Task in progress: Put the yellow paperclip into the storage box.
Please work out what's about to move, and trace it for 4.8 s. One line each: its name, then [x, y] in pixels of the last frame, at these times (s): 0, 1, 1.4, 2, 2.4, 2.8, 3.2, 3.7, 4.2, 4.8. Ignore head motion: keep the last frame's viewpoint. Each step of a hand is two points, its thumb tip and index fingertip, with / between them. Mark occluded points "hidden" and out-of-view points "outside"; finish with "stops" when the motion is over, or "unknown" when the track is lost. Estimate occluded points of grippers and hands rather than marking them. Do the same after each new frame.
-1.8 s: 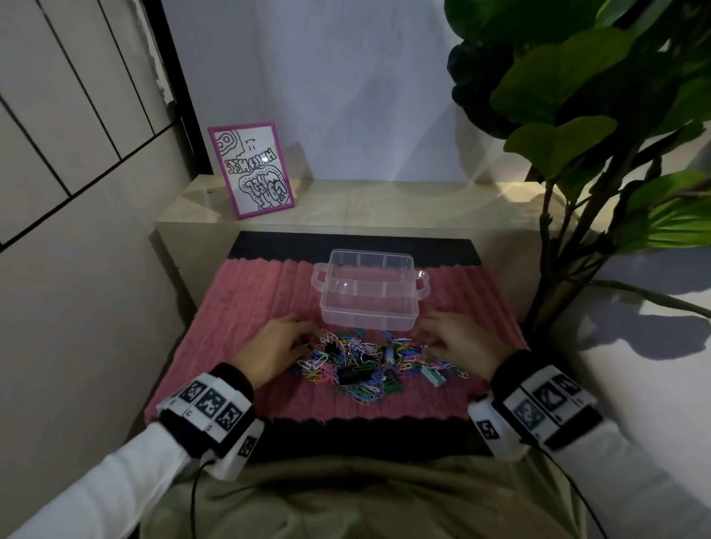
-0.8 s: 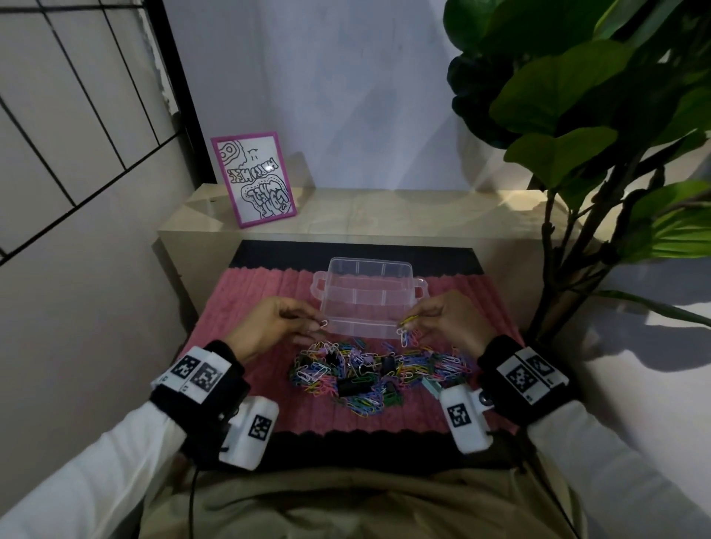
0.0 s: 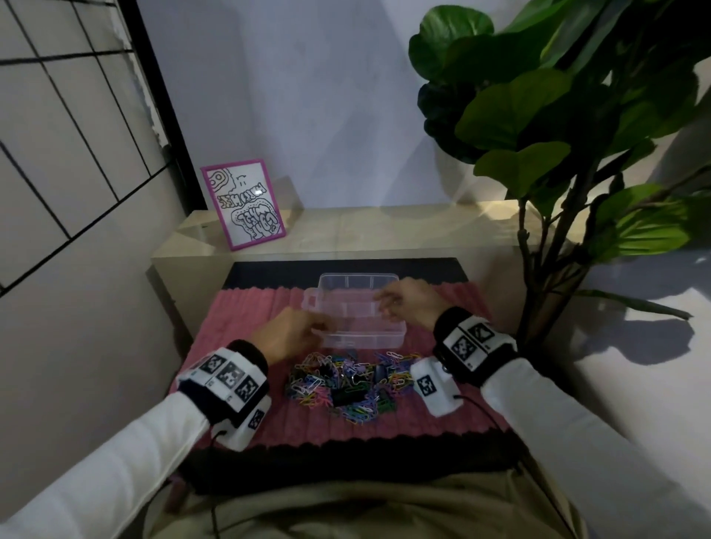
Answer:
pink paperclip: hidden hidden [405, 349] [418, 334] hidden hidden hidden hidden hidden hidden
yellow paperclip: hidden hidden [435, 341] [444, 336] [424, 335] [385, 296] hidden hidden hidden hidden
blue paperclip: hidden hidden hidden hidden hidden hidden hidden [434, 339] [422, 323] hidden
pink paperclip: hidden hidden hidden hidden hidden hidden hidden hidden [459, 366] [427, 330]
left hand: [315, 332]/[333, 322] [420, 370]/[425, 357] [411, 361]/[409, 351] [421, 334]/[425, 332] [348, 305]/[356, 306] [375, 329]/[383, 334] [434, 356]/[439, 351] [428, 345]/[434, 338] [411, 323]/[418, 322] [332, 307]/[344, 306]
right hand: [394, 304]/[377, 298] [446, 371]/[444, 360] [435, 349]/[442, 347] [451, 340]/[453, 334] [433, 337]/[432, 333] [388, 305]/[379, 295] [465, 341]/[459, 336] [443, 385]/[444, 366] [464, 372]/[464, 370] [427, 326]/[429, 325]

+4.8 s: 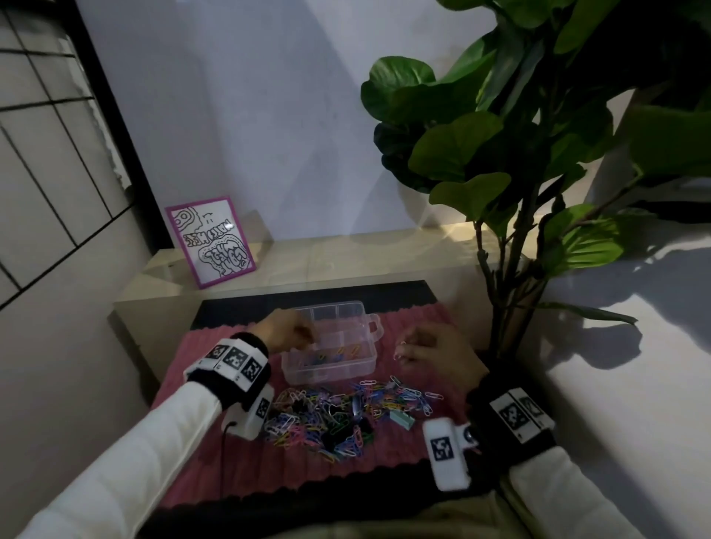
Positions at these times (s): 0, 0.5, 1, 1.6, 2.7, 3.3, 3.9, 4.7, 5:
pink paperclip: [398, 356] [363, 330] hidden hidden hidden hidden hidden hidden hidden
white paperclip: hidden hidden hidden [430, 385] [369, 331] hidden hidden hidden hidden
blue paperclip: hidden hidden hidden hidden hidden hidden hidden [404, 372] [380, 340]
left hand: [304, 339]/[316, 338] [341, 369]/[354, 373] [411, 395]/[415, 383] [390, 361]/[393, 355] [343, 351]/[354, 356] [395, 385]/[398, 381] [399, 375]/[403, 372] [311, 333]/[322, 330] [312, 342]/[329, 348]
right hand: [398, 352]/[400, 350] [365, 333]/[352, 330] [430, 394]/[425, 379] [429, 401]/[433, 391] [380, 324]/[367, 320] [413, 393]/[410, 381] [423, 399]/[421, 392] [411, 377]/[412, 371] [386, 345]/[388, 341]

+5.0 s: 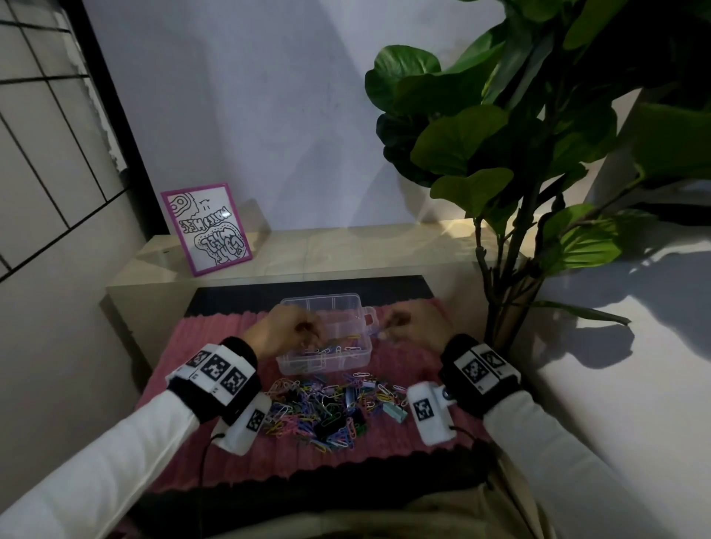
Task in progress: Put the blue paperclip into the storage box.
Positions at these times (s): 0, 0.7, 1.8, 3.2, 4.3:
left hand: [308, 333]/[324, 339] [385, 395]/[393, 385] [308, 324]/[321, 322] [360, 354]/[367, 350] [312, 323]/[324, 321]
right hand: [381, 338]/[383, 334] [418, 370]/[409, 368] [403, 375]/[400, 373] [408, 403]/[402, 391] [412, 355]/[415, 352]

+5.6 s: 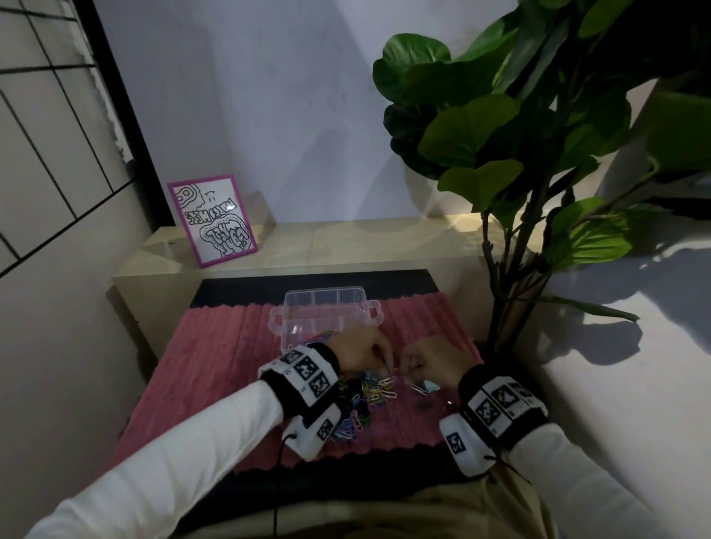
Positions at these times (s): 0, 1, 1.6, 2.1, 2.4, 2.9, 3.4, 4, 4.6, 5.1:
linked pale paperclips: hidden hidden hidden [379, 355] [344, 320] [315, 303] hidden hidden hidden hidden
left hand: [386, 371]/[391, 367] [333, 326]/[345, 328] [384, 396]/[392, 383] [377, 346]/[383, 344] [346, 314]/[350, 309] [310, 308]/[320, 306] [306, 313]/[319, 310] [377, 392]/[375, 384] [370, 353]/[373, 353] [314, 321]/[326, 316]
right hand: [405, 382]/[404, 376] [372, 318]/[362, 317] [423, 416]/[405, 383] [413, 394]/[409, 388] [411, 389]/[409, 382] [374, 313]/[370, 310] [388, 342]/[378, 341] [392, 389]/[381, 378] [402, 378]/[399, 374] [379, 337]/[378, 333]

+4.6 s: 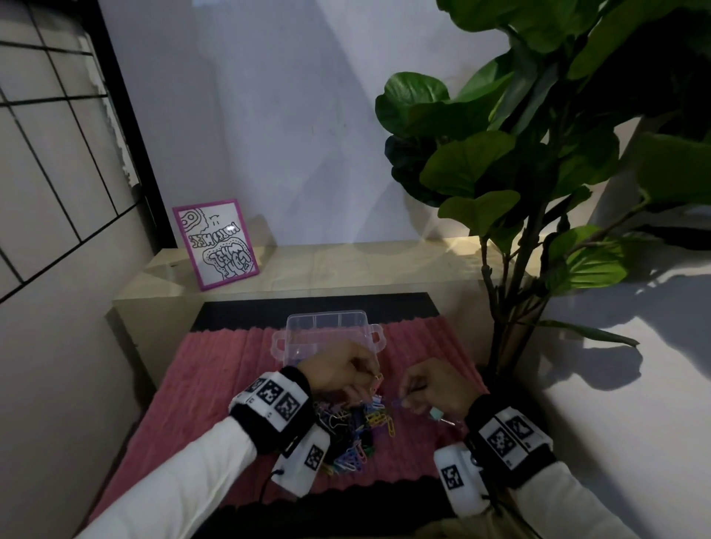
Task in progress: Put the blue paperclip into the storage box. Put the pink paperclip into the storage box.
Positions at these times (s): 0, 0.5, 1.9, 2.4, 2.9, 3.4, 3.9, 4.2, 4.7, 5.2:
left hand: [373, 379]/[377, 379] [317, 346]/[328, 341] [365, 379]/[370, 372] [319, 338]/[330, 337] [321, 354]/[334, 356] [382, 426]/[399, 412] [374, 392]/[375, 387] [331, 337]/[334, 334] [311, 339]/[325, 338] [354, 397]/[364, 396]
right hand: [406, 405]/[402, 401] [382, 362]/[381, 359] [379, 437]/[379, 410] [390, 420]/[387, 419] [390, 373]/[390, 373] [386, 349]/[373, 346] [386, 435]/[386, 409] [380, 446]/[379, 418] [395, 417]/[391, 413] [365, 340]/[356, 342]

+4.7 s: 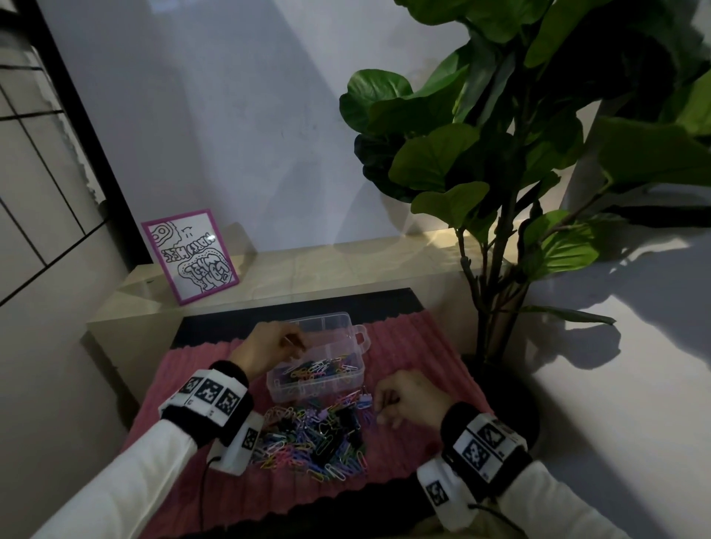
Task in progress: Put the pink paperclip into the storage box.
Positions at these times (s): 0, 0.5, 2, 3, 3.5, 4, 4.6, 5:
pink paperclip: hidden hidden hidden [386, 407] [328, 349] hidden hidden hidden
left hand: [293, 346]/[307, 344] [340, 401]/[350, 400] [348, 394]/[357, 381] [279, 350]/[299, 341] [302, 392]/[324, 394] [333, 449]/[329, 410] [335, 417]/[328, 400] [329, 431]/[338, 411]
right hand: [382, 418]/[378, 413] [348, 342]/[339, 345] [370, 422]/[359, 393] [389, 412]/[387, 410] [335, 347]/[331, 341] [352, 432]/[340, 405] [357, 408]/[359, 398] [352, 427]/[346, 408]

